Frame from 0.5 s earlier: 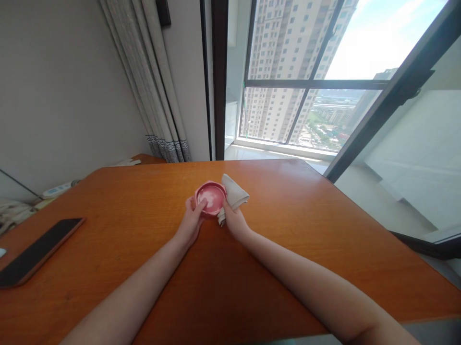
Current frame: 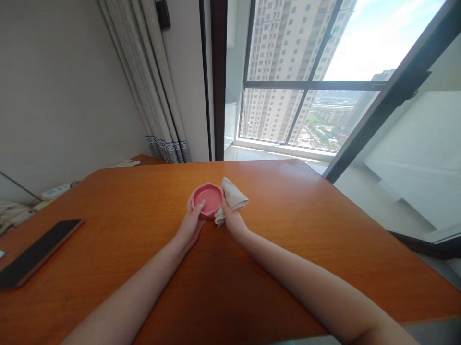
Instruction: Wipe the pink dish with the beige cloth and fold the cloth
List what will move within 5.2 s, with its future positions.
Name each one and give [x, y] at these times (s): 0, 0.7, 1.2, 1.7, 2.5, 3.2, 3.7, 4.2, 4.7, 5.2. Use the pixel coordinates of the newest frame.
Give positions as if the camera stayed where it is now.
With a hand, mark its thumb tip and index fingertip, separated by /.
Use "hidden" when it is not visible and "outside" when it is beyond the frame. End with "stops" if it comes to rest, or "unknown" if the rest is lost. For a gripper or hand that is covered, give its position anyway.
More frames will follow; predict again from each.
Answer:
pink dish: [207, 201] [200, 204] [202, 205] [206, 205] [203, 200] [198, 200] [213, 208] [271, 186] [276, 187] [277, 187]
beige cloth: [233, 197] [226, 201] [229, 195] [228, 194] [228, 199] [213, 227] [212, 223] stops
left hand: [204, 201]/[201, 192] [194, 198]/[194, 191] [194, 197]/[196, 194] [194, 197]/[196, 192] [193, 197]/[190, 190] [184, 196]/[188, 191] [202, 200]/[206, 196] [229, 242]/[229, 228] [226, 238]/[228, 227] [224, 235]/[225, 232]
right hand: [221, 198]/[214, 199] [213, 207]/[207, 207] [216, 203]/[209, 201] [219, 199]/[212, 202] [214, 205]/[210, 211] [215, 203]/[212, 211] [216, 204]/[216, 192] [283, 180]/[281, 179] [289, 185]/[285, 186] [290, 178]/[288, 173]

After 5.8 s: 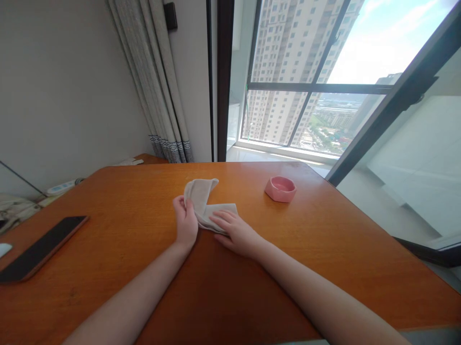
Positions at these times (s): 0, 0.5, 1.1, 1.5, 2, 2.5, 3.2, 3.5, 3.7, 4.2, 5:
beige cloth: [209, 207] [223, 204] [227, 215] [226, 213] [226, 214] [226, 217] [226, 214] [208, 206] [205, 209] [212, 213] [214, 214]
left hand: [189, 199]/[188, 199] [181, 204]/[173, 197] [201, 202]/[203, 201] [209, 207]/[208, 199] [222, 221]/[222, 205] [225, 224]/[224, 209] [204, 214]/[202, 194] [173, 195]/[162, 188] [171, 193]/[157, 189] [222, 217]/[229, 204] [202, 204]/[194, 196]
right hand: [219, 234]/[213, 219] [256, 212]/[251, 202] [230, 222]/[234, 224] [230, 222]/[229, 225] [225, 225]/[226, 216] [235, 212]/[240, 199] [243, 207]/[253, 196] [236, 213]/[234, 205] [229, 220]/[227, 210] [224, 225]/[220, 216] [223, 220]/[221, 218]

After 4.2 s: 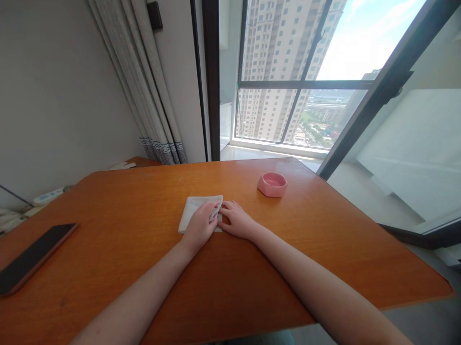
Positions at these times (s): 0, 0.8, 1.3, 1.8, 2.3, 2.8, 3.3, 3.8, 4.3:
pink dish: [272, 184] [272, 184] [272, 184] [272, 184] [272, 184] [272, 184] [272, 184] [268, 183] [213, 202]
beige cloth: [200, 212] [204, 212] [254, 222] [301, 224] stops
left hand: [215, 215]/[222, 203] [196, 204]/[188, 197] [199, 204]/[202, 202] [200, 205]/[203, 203] [217, 218]/[219, 215] [219, 224]/[216, 230] [217, 220]/[217, 224] [214, 216]/[215, 219] [217, 219]/[217, 216]
right hand: [218, 224]/[214, 214] [216, 218]/[214, 216] [263, 227]/[267, 219] [267, 206]/[276, 210] [229, 207]/[230, 209] [222, 220]/[221, 224] [242, 196]/[238, 188] [261, 189]/[265, 192] [214, 221]/[216, 217]

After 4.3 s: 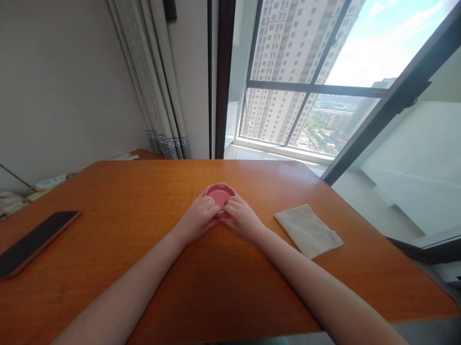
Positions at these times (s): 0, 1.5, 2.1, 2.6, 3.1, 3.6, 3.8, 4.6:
pink dish: [220, 199] [151, 192] stops
beige cloth: [308, 230] hidden [232, 228] [194, 229] [156, 233] [115, 237] stops
left hand: [222, 217]/[221, 214] [205, 203]/[208, 197] [244, 239]/[243, 225] [187, 241]/[194, 230] unknown

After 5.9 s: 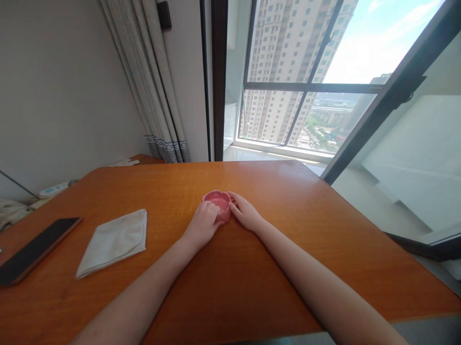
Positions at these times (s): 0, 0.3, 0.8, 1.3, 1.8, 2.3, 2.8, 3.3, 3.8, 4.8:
pink dish: [218, 205] [216, 207] [217, 207] [217, 207] [216, 208] [214, 201] [210, 198] stops
beige cloth: [115, 241] [115, 241] [117, 241] [178, 217] [246, 191] [224, 210] [221, 213] [222, 212] [220, 215] [220, 216]
left hand: [224, 222]/[220, 218] [207, 211]/[206, 198] [106, 243]/[91, 254] unknown
right hand: [229, 204]/[226, 193] [231, 203]/[227, 192] [232, 201]/[228, 192] [233, 202]/[230, 191] [255, 190]/[251, 185] [226, 224]/[218, 210] [225, 218]/[219, 216] stops

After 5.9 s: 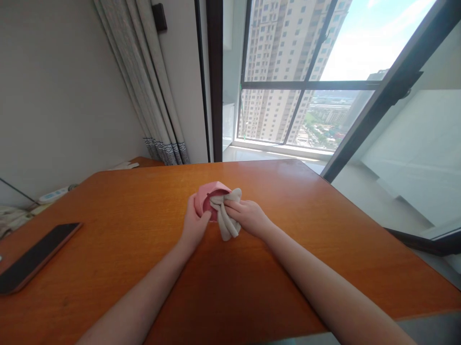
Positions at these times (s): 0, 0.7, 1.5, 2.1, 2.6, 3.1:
beige cloth: [227, 212] [227, 213] [227, 215] [224, 219] stops
left hand: [211, 209]/[204, 197] [217, 210]/[196, 190] [217, 210]/[201, 188] [212, 208]/[200, 193] [209, 207]/[200, 189] [205, 210]/[198, 188]

